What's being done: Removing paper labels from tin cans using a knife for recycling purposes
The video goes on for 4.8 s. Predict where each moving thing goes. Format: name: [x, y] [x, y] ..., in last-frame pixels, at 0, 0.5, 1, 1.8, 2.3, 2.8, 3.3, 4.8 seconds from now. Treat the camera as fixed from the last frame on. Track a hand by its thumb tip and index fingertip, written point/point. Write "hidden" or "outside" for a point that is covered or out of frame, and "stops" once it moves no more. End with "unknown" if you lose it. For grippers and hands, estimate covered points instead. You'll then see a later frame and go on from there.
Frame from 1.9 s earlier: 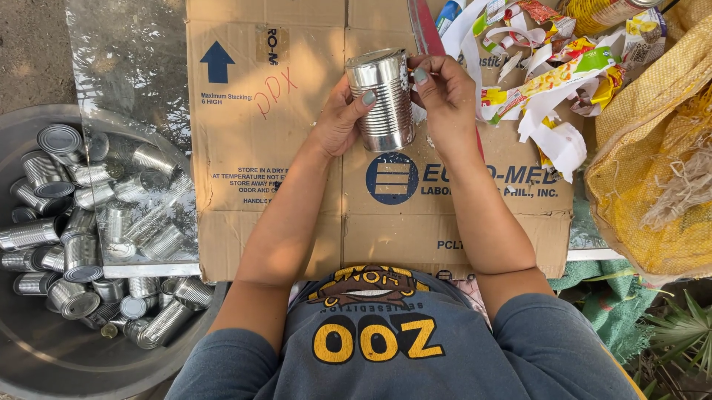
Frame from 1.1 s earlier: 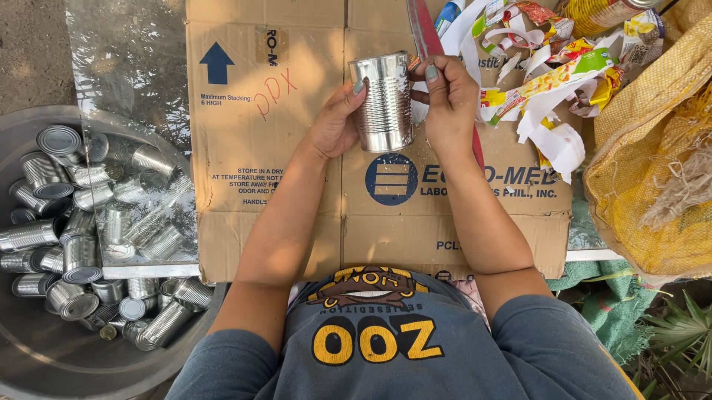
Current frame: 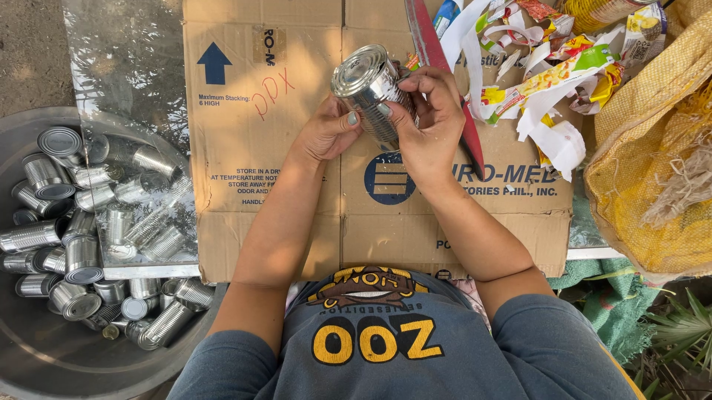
bare ribbed silver tin can: [374, 97] [372, 97] [373, 98] [378, 103] [367, 105] [364, 107] [370, 113] [371, 112]
red kitchen knife: [438, 67] [438, 67] [438, 67] [438, 67] [436, 66] [443, 68] [403, 82] [407, 80]
left hand: [359, 123]/[371, 73] [357, 123]/[373, 78] [357, 122]/[373, 76] [358, 119]/[373, 81] [335, 87]/[368, 77] [341, 86]/[371, 85] [355, 89]/[380, 92] [357, 83]/[380, 88]
right hand: [384, 108]/[402, 87] [387, 107]/[401, 89] [385, 108]/[400, 97] [393, 100]/[399, 92] [430, 76]/[441, 66] [447, 86]/[449, 66] [368, 128]/[397, 54] [371, 125]/[401, 49]

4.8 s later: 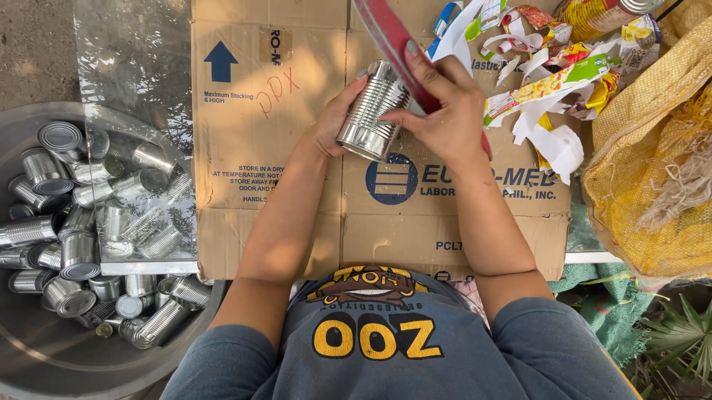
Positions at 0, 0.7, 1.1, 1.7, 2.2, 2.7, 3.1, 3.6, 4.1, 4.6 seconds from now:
bare ribbed silver tin can: [375, 111] [376, 114] [377, 114] [373, 102] [372, 114] [383, 118] stops
red kitchen knife: [415, 78] [411, 77] [397, 88] [428, 85] stops
left hand: [362, 82]/[384, 87] [364, 80]/[384, 89] [362, 77]/[378, 93] [350, 78]/[376, 79] [357, 88]/[373, 76] [367, 93]/[379, 82] [372, 95]/[376, 77] [375, 104]/[377, 80] stops
right hand: [376, 123]/[408, 48] [379, 106]/[392, 66] [387, 105]/[388, 83] [426, 77]/[420, 56] [397, 106]/[397, 66] [414, 108]/[413, 73] [432, 97]/[430, 86] [418, 102]/[418, 104] stops

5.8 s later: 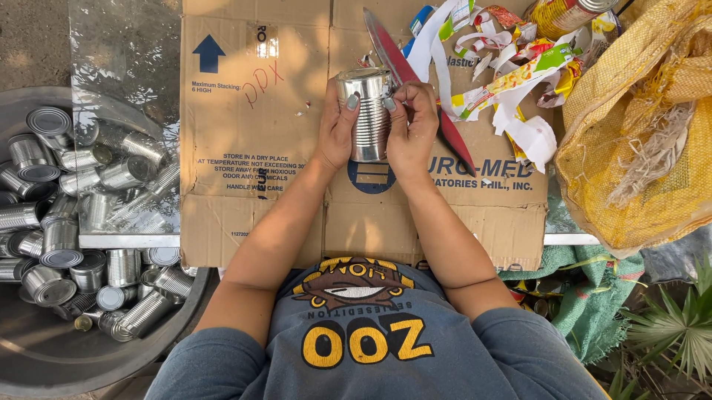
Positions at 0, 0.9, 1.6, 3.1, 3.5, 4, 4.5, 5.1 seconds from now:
right hand: [395, 93]/[396, 99] [401, 94]/[400, 100] [399, 92]/[397, 101] [387, 99]/[392, 101] [398, 94]/[394, 102] [391, 98]/[395, 103] [403, 101]/[404, 96] [388, 102]/[401, 84]

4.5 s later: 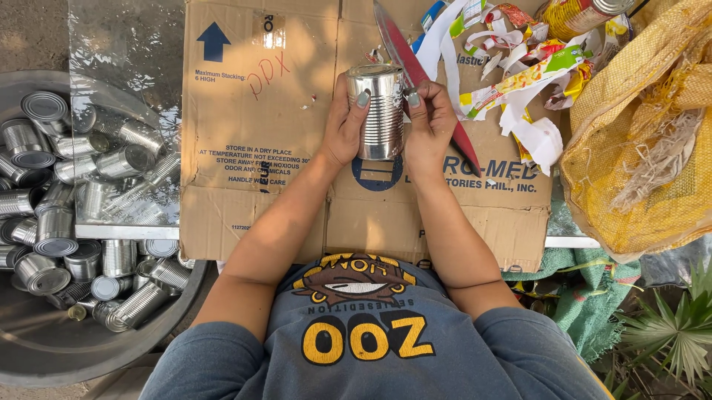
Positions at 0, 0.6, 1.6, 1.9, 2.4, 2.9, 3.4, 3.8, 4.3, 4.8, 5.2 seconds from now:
red kitchen knife: [421, 79] [421, 79] [421, 79] [421, 79] [421, 79] [421, 79] [419, 83] [431, 89] [404, 63] [384, 66] [401, 59]
left hand: [364, 97]/[369, 78] [363, 95]/[375, 82] [360, 96]/[376, 85] [363, 97]/[378, 82] [364, 96]/[377, 86] [353, 86]/[371, 88] [354, 90]/[373, 81] [351, 89]/[368, 77] [351, 77]/[377, 82] [349, 68]/[376, 80] [356, 71]/[381, 83]
right hand: [412, 99]/[414, 95] [397, 100]/[411, 83] [403, 108]/[415, 92] [398, 110]/[402, 106] [405, 107]/[404, 100] [384, 113]/[390, 99] [415, 97]/[417, 87] [437, 105]/[441, 98] [416, 74]/[416, 52] [408, 85]/[400, 64] [421, 75]/[415, 50]

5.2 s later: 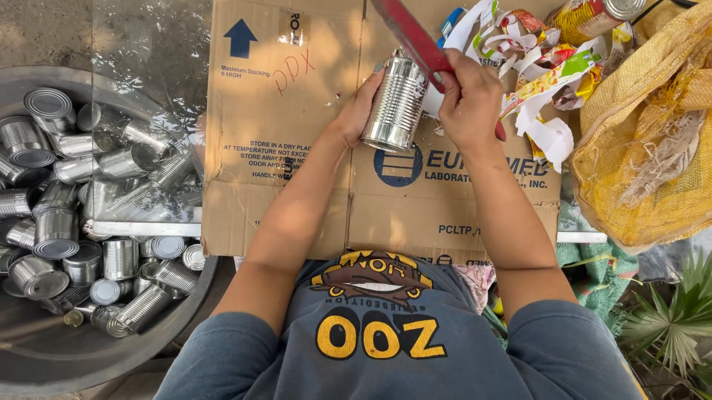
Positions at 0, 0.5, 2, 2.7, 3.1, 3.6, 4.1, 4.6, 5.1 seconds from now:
bare ribbed silver tin can: [395, 104] [394, 108] [408, 103] [399, 103] [399, 108] [400, 113] [398, 107] [387, 98] [204, 218]
red kitchen knife: [433, 61] [418, 75] [451, 88] stops
left hand: [379, 73]/[401, 85] [377, 71]/[396, 85] [399, 83]/[405, 79] [376, 77]/[401, 86] [376, 80]/[401, 86] [382, 79]/[398, 93] [375, 72]/[390, 91] [359, 76]/[372, 84] [193, 230]/[180, 206]
right hand: [449, 76]/[446, 53] [440, 94]/[435, 72] [412, 99]/[438, 65] [411, 97]/[432, 73] [418, 98]/[438, 70] [434, 84]/[438, 80] [440, 89]/[441, 76] [417, 97]/[419, 83] [257, 227]/[244, 180]

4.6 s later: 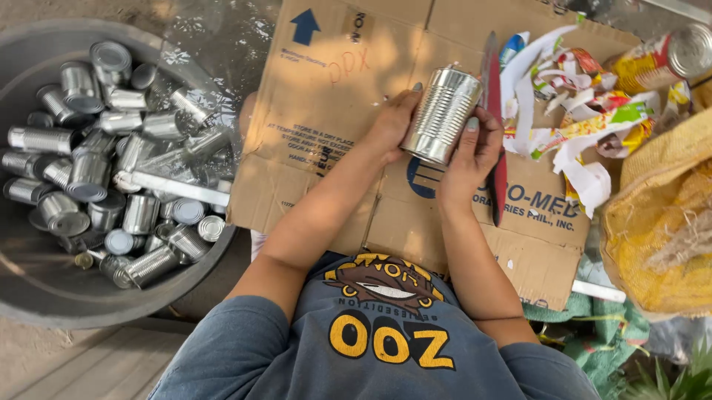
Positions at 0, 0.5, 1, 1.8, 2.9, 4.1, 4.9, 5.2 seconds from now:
bare ribbed silver tin can: [441, 117] [235, 182] [68, 258] [92, 258] hidden hidden hidden hidden
left hand: [417, 87]/[426, 98] [221, 190]/[213, 163] [92, 273]/[64, 265] [263, 263]/[281, 240] [517, 278]/[520, 244] [529, 252]/[508, 249] [548, 266]/[512, 258] [570, 277]/[528, 266]
right hand: [472, 124]/[477, 112] [280, 205]/[280, 156] [140, 275]/[104, 228] [344, 223]/[321, 207] [515, 256]/[508, 245] [499, 264]/[499, 258] [478, 275]/[480, 267] [477, 279]/[473, 274]

